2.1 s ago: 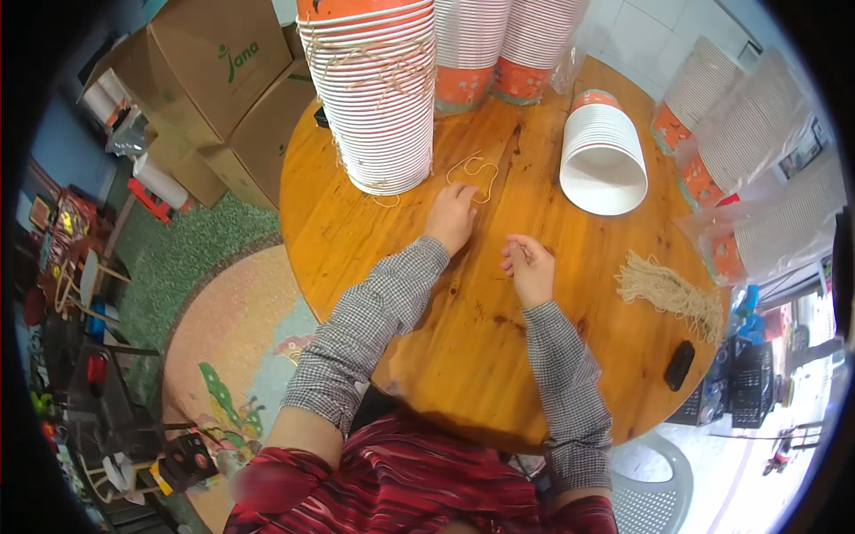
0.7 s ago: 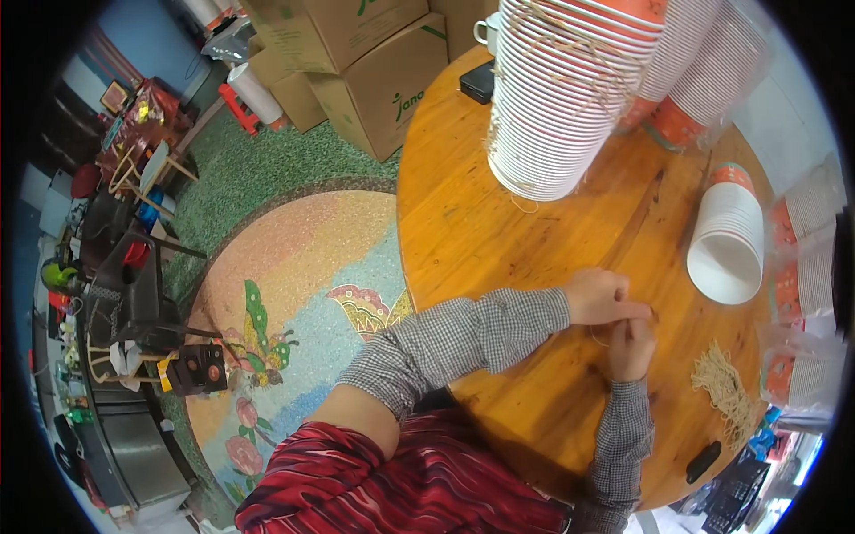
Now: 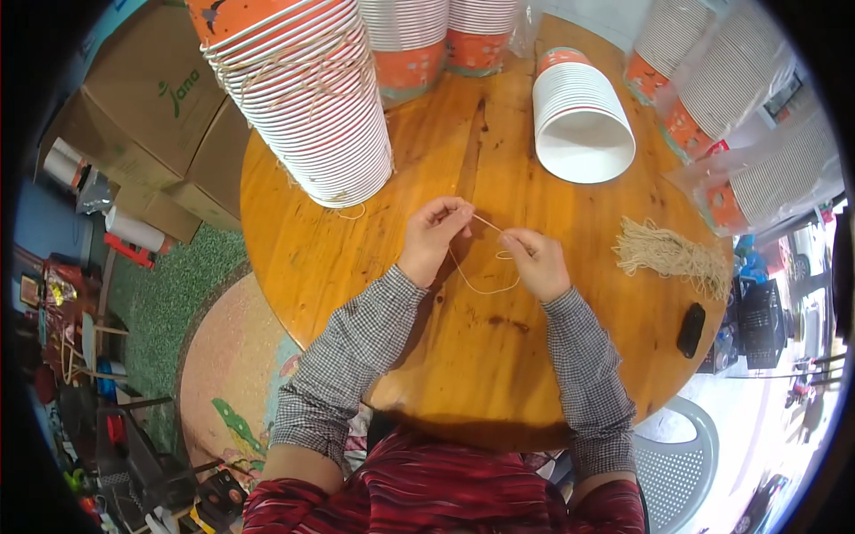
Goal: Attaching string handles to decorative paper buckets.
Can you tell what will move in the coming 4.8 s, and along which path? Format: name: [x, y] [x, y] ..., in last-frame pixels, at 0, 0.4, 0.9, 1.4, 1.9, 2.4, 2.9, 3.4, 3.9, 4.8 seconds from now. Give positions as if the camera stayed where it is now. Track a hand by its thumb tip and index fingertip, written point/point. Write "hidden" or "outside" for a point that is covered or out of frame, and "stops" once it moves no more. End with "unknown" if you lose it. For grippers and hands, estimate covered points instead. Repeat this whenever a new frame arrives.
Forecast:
piece of tan twine: [481, 291] [485, 288] [482, 291] [485, 290] [510, 276] [578, 238] [576, 249] [622, 233] [611, 268] [616, 321]
orange Halloween paper bucket: [585, 142] [585, 142] [585, 142] [585, 142] [585, 142] [585, 142] [564, 139] [456, 250] [476, 299] [488, 302]
left hand: [469, 210]/[473, 207] [487, 227]/[490, 223] [481, 219]/[476, 252] [481, 235]/[478, 234] [530, 240]/[530, 236] [525, 133]/[516, 128] [511, 139]/[504, 137] [386, 204]/[386, 190] [435, 266]/[425, 231] [529, 358]/[529, 354]
right hand: [510, 236]/[507, 235] [496, 232]/[487, 226] [491, 241]/[490, 242] [497, 235]/[501, 235] [537, 248]/[535, 244] [635, 166]/[631, 160] [611, 161]/[604, 159] [576, 235]/[571, 228] [563, 297]/[572, 284] [541, 355]/[549, 344]

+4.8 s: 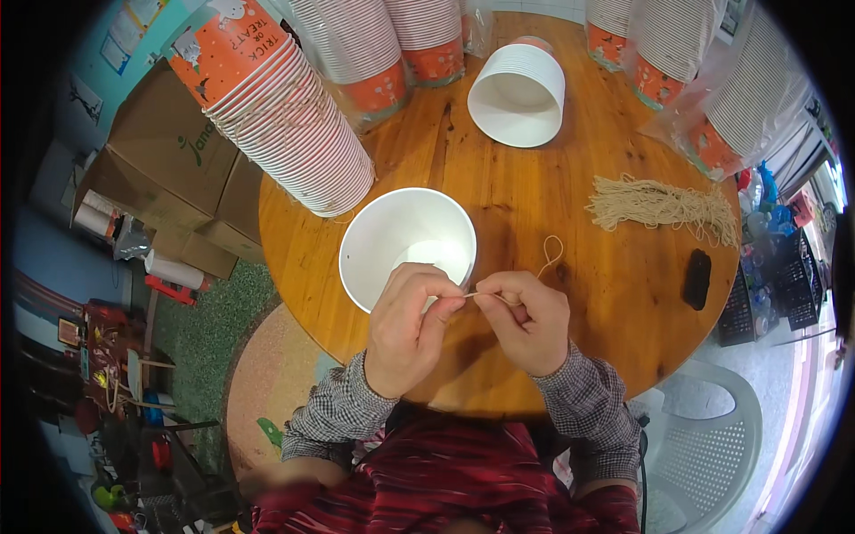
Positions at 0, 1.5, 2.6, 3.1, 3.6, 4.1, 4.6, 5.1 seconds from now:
piece of tan twine: [549, 256] [498, 259] [547, 248] [533, 252] [475, 229] [508, 255] [508, 238] [520, 253]
orange Halloween paper bucket: [407, 248] [486, 204] [457, 200] [412, 209] [411, 225] [431, 228] [440, 228] [444, 228]
left hand: [460, 298]/[455, 292] [486, 267]/[478, 258] [471, 261]/[472, 252] [454, 257]/[455, 252] [459, 230]/[467, 229] [494, 240]/[496, 248] [504, 246]/[506, 254] [513, 249]/[515, 247]
right hand: [482, 300]/[483, 287] [496, 262]/[501, 253] [482, 267]/[485, 252] [474, 272]/[468, 261] [485, 262]/[478, 251] [526, 238]/[521, 222] [513, 263]/[505, 244] [532, 248]/[539, 250]

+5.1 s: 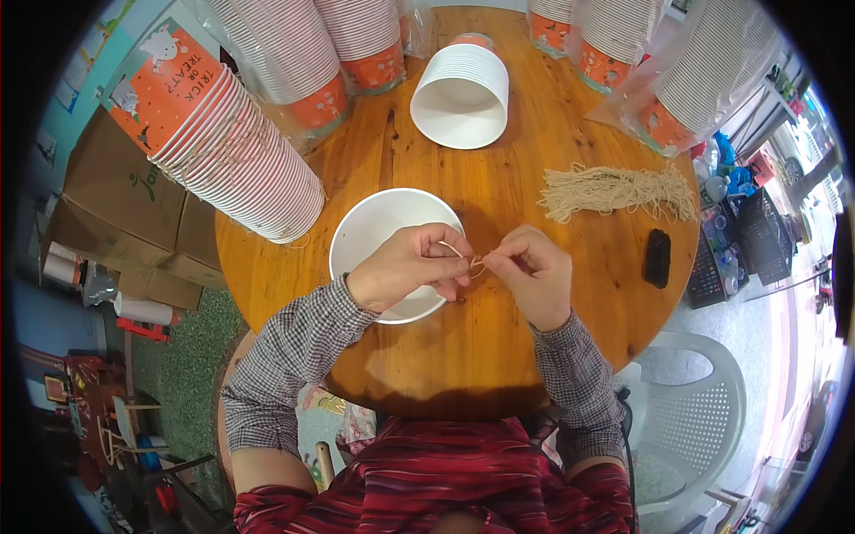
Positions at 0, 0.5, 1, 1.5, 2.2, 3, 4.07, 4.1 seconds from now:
piece of tan twine: [476, 264] [464, 272] [472, 275] [465, 269] [470, 265] [483, 278] [528, 283] [527, 283]
left hand: [468, 262]/[470, 259] [467, 267]/[472, 255] [463, 252]/[467, 245] [457, 256]/[459, 245] [464, 248]/[471, 261] [463, 281]/[463, 279] [468, 300]/[474, 291] [463, 296]/[473, 287]
right hand: [487, 258]/[494, 259] [464, 260]/[481, 265] [482, 250]/[472, 250] [473, 263]/[474, 257] [477, 269]/[476, 255] [505, 259]/[504, 256] [600, 242]/[596, 232] [600, 247]/[595, 237]

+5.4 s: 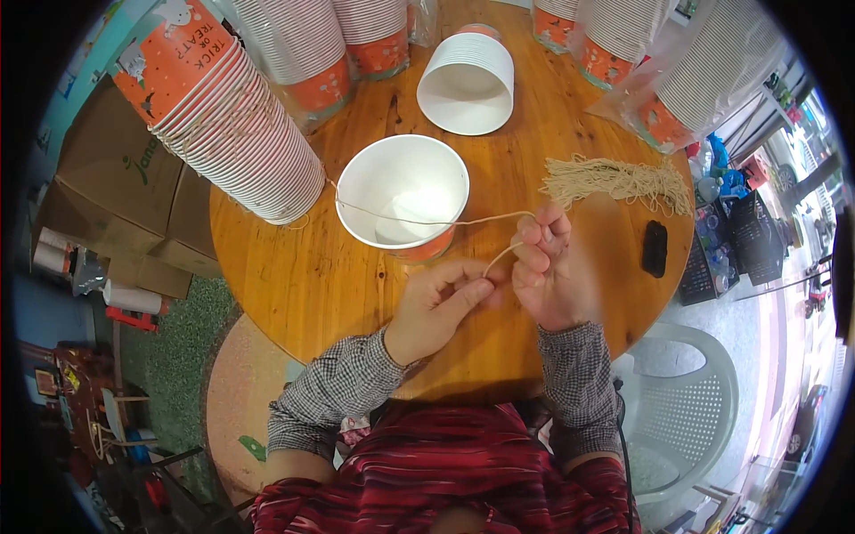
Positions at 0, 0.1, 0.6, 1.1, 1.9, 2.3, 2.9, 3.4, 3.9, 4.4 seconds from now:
piece of tan twine: [461, 223] [461, 225] [425, 227] [425, 228] [470, 207] [452, 181] [468, 185] [491, 208] [485, 197] [472, 215]
orange Halloween paper bucket: [403, 198] [403, 198] [403, 198] [403, 198] [403, 199] [401, 216] [429, 223] [430, 225] [459, 229] [454, 220]
left hand: [484, 287]/[496, 266] [481, 292]/[491, 288] [452, 312]/[447, 305] [455, 289]/[454, 299] [406, 268]/[406, 253] [411, 288]/[402, 247] [434, 263]/[434, 223] [452, 269]/[461, 226] [453, 298]/[461, 289] [449, 265]/[450, 257]
right hand: [550, 227]/[546, 212] [539, 237]/[533, 219] [466, 302]/[459, 293] [473, 297]/[472, 293] [582, 172]/[575, 171] [559, 192]/[552, 187] [472, 252]/[479, 242] [472, 258]/[479, 248] [499, 257]/[501, 245] [452, 289]/[456, 272]

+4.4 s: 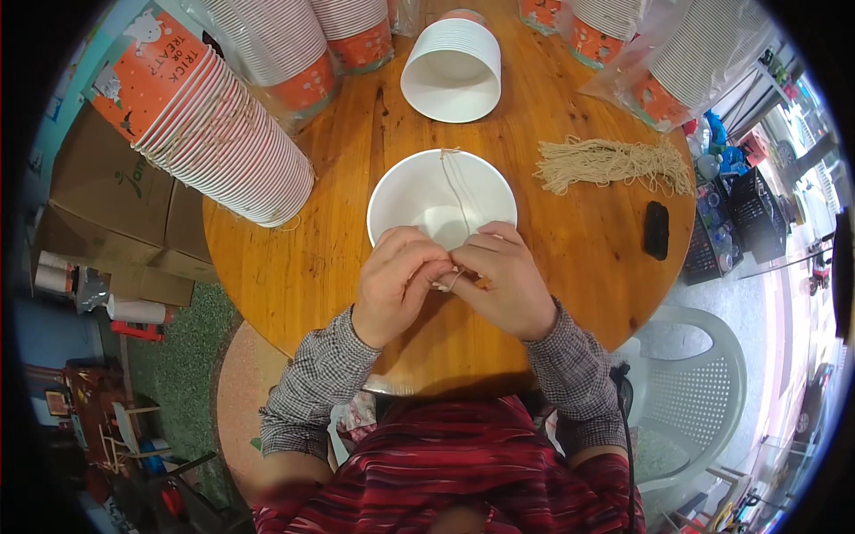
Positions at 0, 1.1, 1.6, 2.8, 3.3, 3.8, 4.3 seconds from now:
piece of tan twine: [462, 207] [466, 188] [451, 198] [473, 192] [467, 197] stops
left hand: [440, 260]/[441, 252] [447, 277]/[448, 274] [440, 258]/[443, 252] [430, 258]/[437, 249] [426, 255]/[423, 230] [428, 264]/[426, 250] [430, 261]/[433, 258]
right hand: [445, 284]/[449, 266] [451, 228]/[447, 220] [468, 279]/[472, 252] [453, 269]/[451, 259] [454, 253]/[447, 245] [449, 270]/[454, 269] [450, 263]/[453, 255]

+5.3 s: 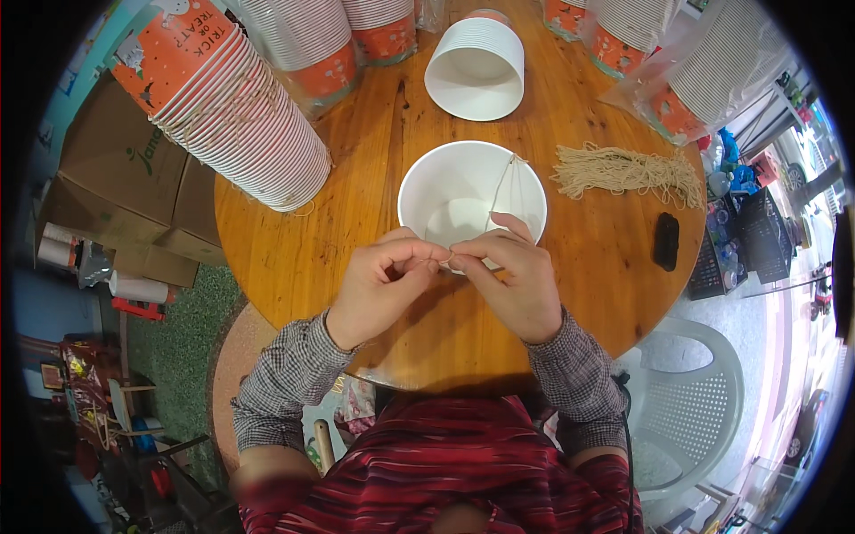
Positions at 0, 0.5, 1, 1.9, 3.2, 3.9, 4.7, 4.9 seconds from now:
piece of tan twine: [494, 203] [483, 201] [470, 208] [486, 186] hidden hidden [160, 106] [170, 112]
orange Halloween paper bucket: [472, 206] [457, 212] [454, 219] [459, 222] [385, 174] [126, 26] [161, 36] [163, 41]
left hand: [439, 267]/[447, 255] [421, 262]/[434, 250] [436, 269]/[439, 243] [439, 277]/[434, 276] [288, 201]/[295, 190] [122, 83]/[130, 81] [135, 108]/[148, 105] [94, 138]/[105, 133]
right hand: [464, 260]/[461, 253] [461, 256]/[460, 252] [473, 255]/[470, 247] [473, 235]/[468, 211] [497, 274]/[493, 261] [489, 288]/[486, 276] stops

